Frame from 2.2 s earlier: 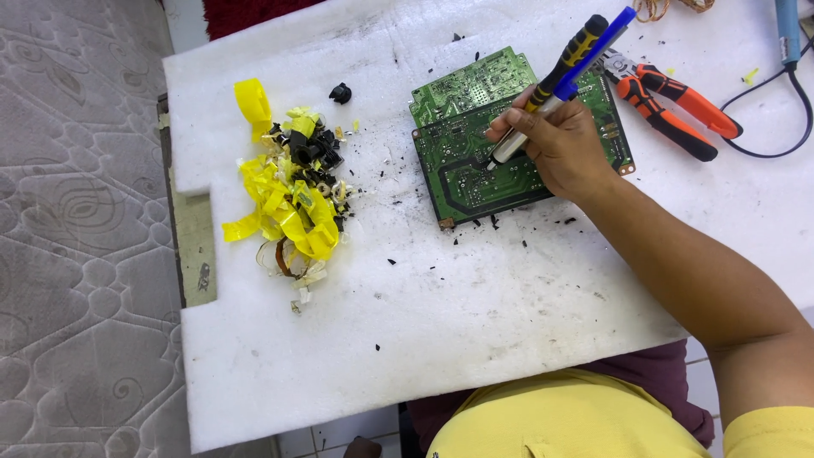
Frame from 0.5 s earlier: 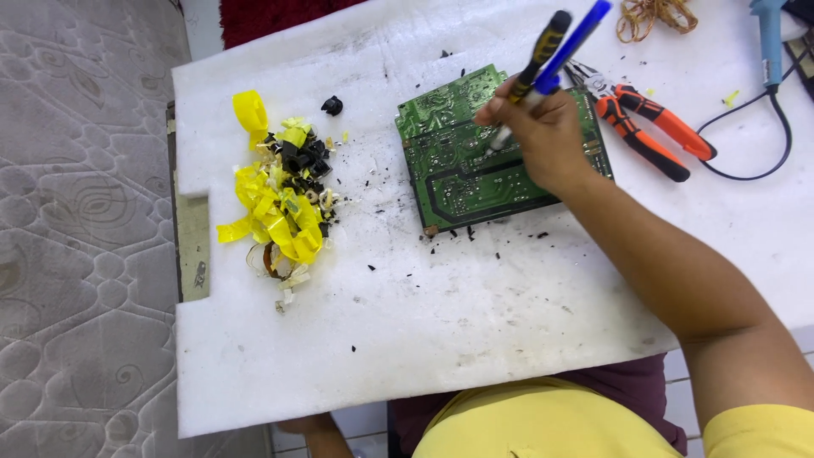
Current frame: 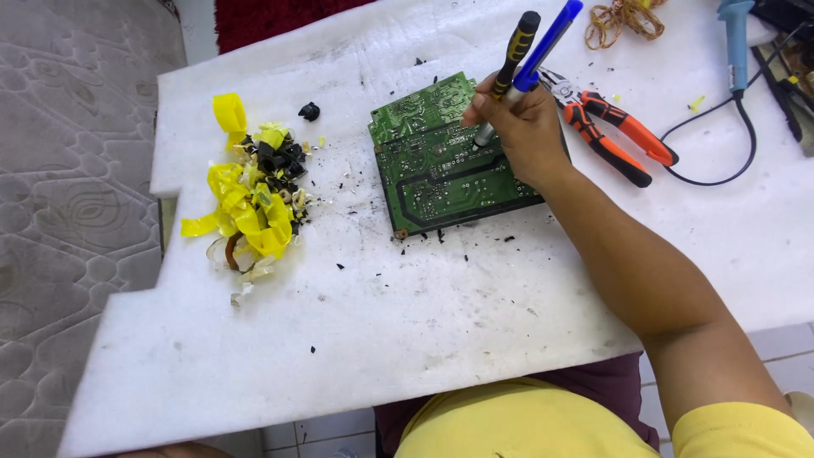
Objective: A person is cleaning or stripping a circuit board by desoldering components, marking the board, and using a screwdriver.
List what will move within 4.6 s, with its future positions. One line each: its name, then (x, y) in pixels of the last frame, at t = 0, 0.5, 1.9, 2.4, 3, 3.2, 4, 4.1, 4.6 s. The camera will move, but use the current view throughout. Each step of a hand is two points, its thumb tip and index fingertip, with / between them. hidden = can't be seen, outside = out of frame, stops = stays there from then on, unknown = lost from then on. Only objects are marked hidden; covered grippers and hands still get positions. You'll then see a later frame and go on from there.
blue and silver desoldering pump: (524, 81) (543, 81) (472, 137) (481, 118) (483, 116) (478, 117) (470, 121) stops
black and yellow screwdriver: (501, 83) (523, 79) (479, 176) stops
right hand: (473, 97)/(473, 94) (491, 92)/(492, 91) (471, 151)/(475, 126) (476, 130)/(481, 115) (471, 127)/(481, 115) (479, 127)/(478, 109) (471, 130)/(472, 115) (469, 132)/(474, 118) (469, 133)/(476, 125)

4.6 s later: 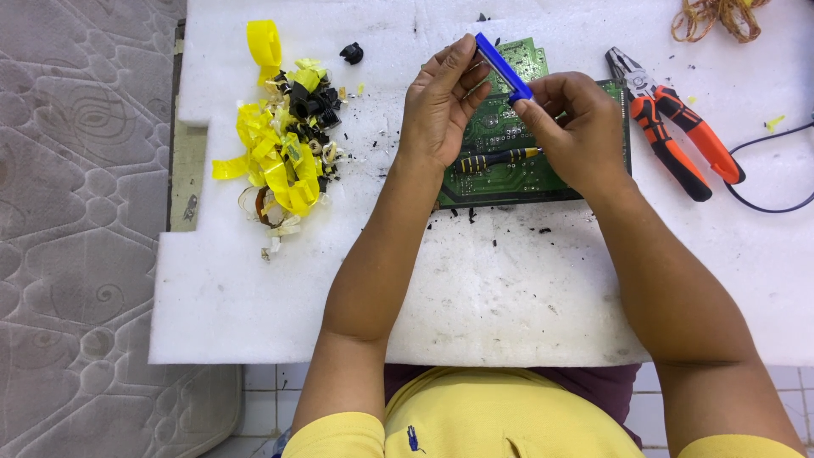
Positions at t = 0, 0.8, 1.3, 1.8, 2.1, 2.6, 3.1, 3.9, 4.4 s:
blue and silver desoldering pump: (523, 94) (538, 89) (540, 84) (529, 86) (529, 87) (523, 92) (521, 95) stops
left hand: (467, 49)/(471, 42) (461, 48)/(474, 40) (487, 57)/(472, 19) (473, 50)/(460, 24) (468, 49)/(469, 29) (460, 48)/(454, 24) (464, 48)/(451, 22) (466, 51)/(466, 34) (473, 55)/(470, 39)
right hand: (519, 104)/(528, 96) (529, 104)/(546, 89) (533, 95)/(549, 92) (530, 102)/(539, 92) (529, 103)/(541, 83) (525, 109)/(534, 86) (522, 112)/(537, 91) (524, 114)/(539, 99) (522, 116)/(543, 105)

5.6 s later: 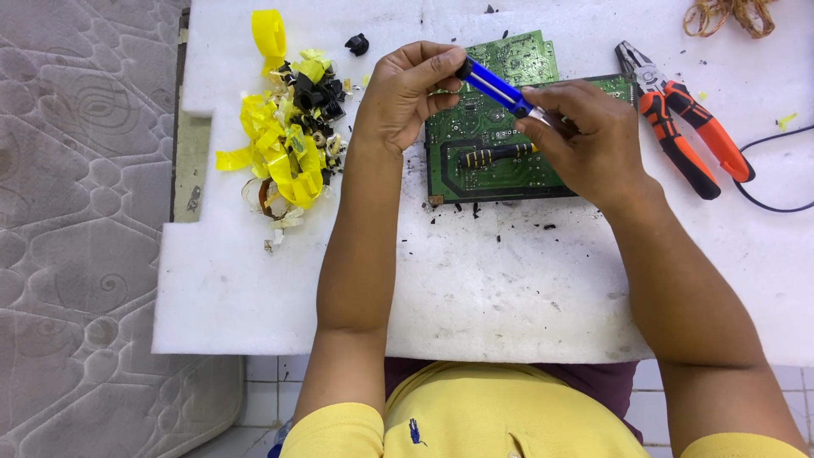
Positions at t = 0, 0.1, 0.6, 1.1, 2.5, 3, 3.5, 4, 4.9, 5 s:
blue and silver desoldering pump: (523, 108) (522, 110) (532, 97) (506, 113) (502, 118) (504, 114) (514, 111) (552, 104) (621, 65) (618, 65)
small black plunger cap: (463, 69) (461, 75) (480, 51) (470, 57) (475, 47) (476, 46) (489, 33) (554, 71) hidden hidden
left hand: (459, 59)/(458, 54) (456, 66)/(456, 62) (472, 50)/(471, 43) (464, 44)/(513, 28) (464, 31)/(487, 37) (464, 34)/(497, 31) (475, 36)/(523, 17) (545, 87)/(584, 17) (562, 109)/(563, 15) (555, 109)/(557, 19)
right hand: (518, 123)/(526, 94) (518, 127)/(526, 97) (525, 114)/(533, 88) (504, 127)/(517, 111) (507, 130)/(506, 111) (507, 127)/(507, 109) (505, 125)/(523, 95) (531, 121)/(550, 90) (610, 68)/(581, 72) (603, 67)/(578, 60)

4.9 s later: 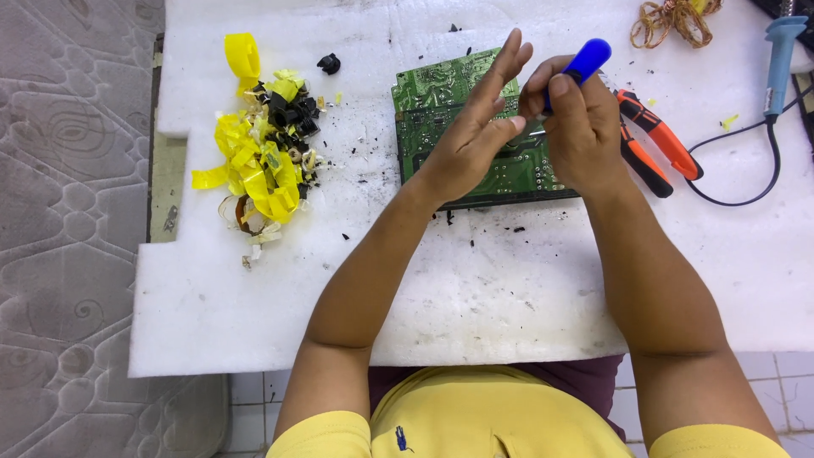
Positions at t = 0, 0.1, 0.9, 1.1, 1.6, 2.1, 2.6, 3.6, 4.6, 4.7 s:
blue and silver desoldering pump: (568, 79) (566, 79) (575, 69) (574, 57) (480, 142) (472, 152) (464, 156) (500, 115) (492, 136) (490, 138)
black and yellow screwdriver: (521, 137) (521, 137) (500, 137) (500, 136) (547, 229) stops
left hand: (520, 121)/(513, 36) (515, 121)/(509, 39) (498, 149)/(490, 123) (498, 147)/(489, 125) (467, 92)/(506, 28) (487, 85)/(514, 86) (487, 80)/(496, 92) (510, 107)/(524, 49) (483, 83)/(537, 73) (482, 81)/(536, 77)
right hand: (558, 82)/(534, 86) (553, 82)/(530, 76) (584, 60)/(560, 44) (559, 60)/(554, 39) (470, 152)/(464, 148) (459, 161)/(452, 169) (451, 174)/(444, 165) (503, 135)/(482, 127) (485, 145)/(474, 139) (483, 145)/(471, 133)

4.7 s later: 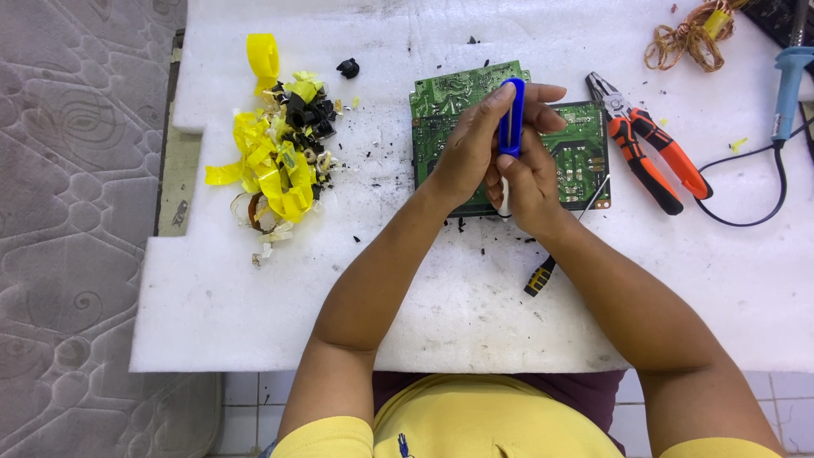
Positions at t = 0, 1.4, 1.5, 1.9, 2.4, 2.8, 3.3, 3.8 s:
blue and silver desoldering pump: (509, 149) (552, 177) (553, 178) (570, 143) (578, 151) (578, 151) (536, 122) (684, 48)
left hand: (506, 93)/(558, 92) (549, 189)/(619, 160) (551, 190)/(619, 158) (550, 149)/(538, 131) (566, 152)/(558, 145) (572, 153)/(571, 151) (524, 119)/(517, 120) (560, 207)/(539, 182)
right hand: (500, 155)/(489, 142) (528, 173)/(521, 170) (531, 169)/(524, 165) (547, 139)/(550, 131) (557, 142)/(558, 127) (568, 137)/(557, 125) (522, 138)/(529, 115) (671, 68)/(695, 32)

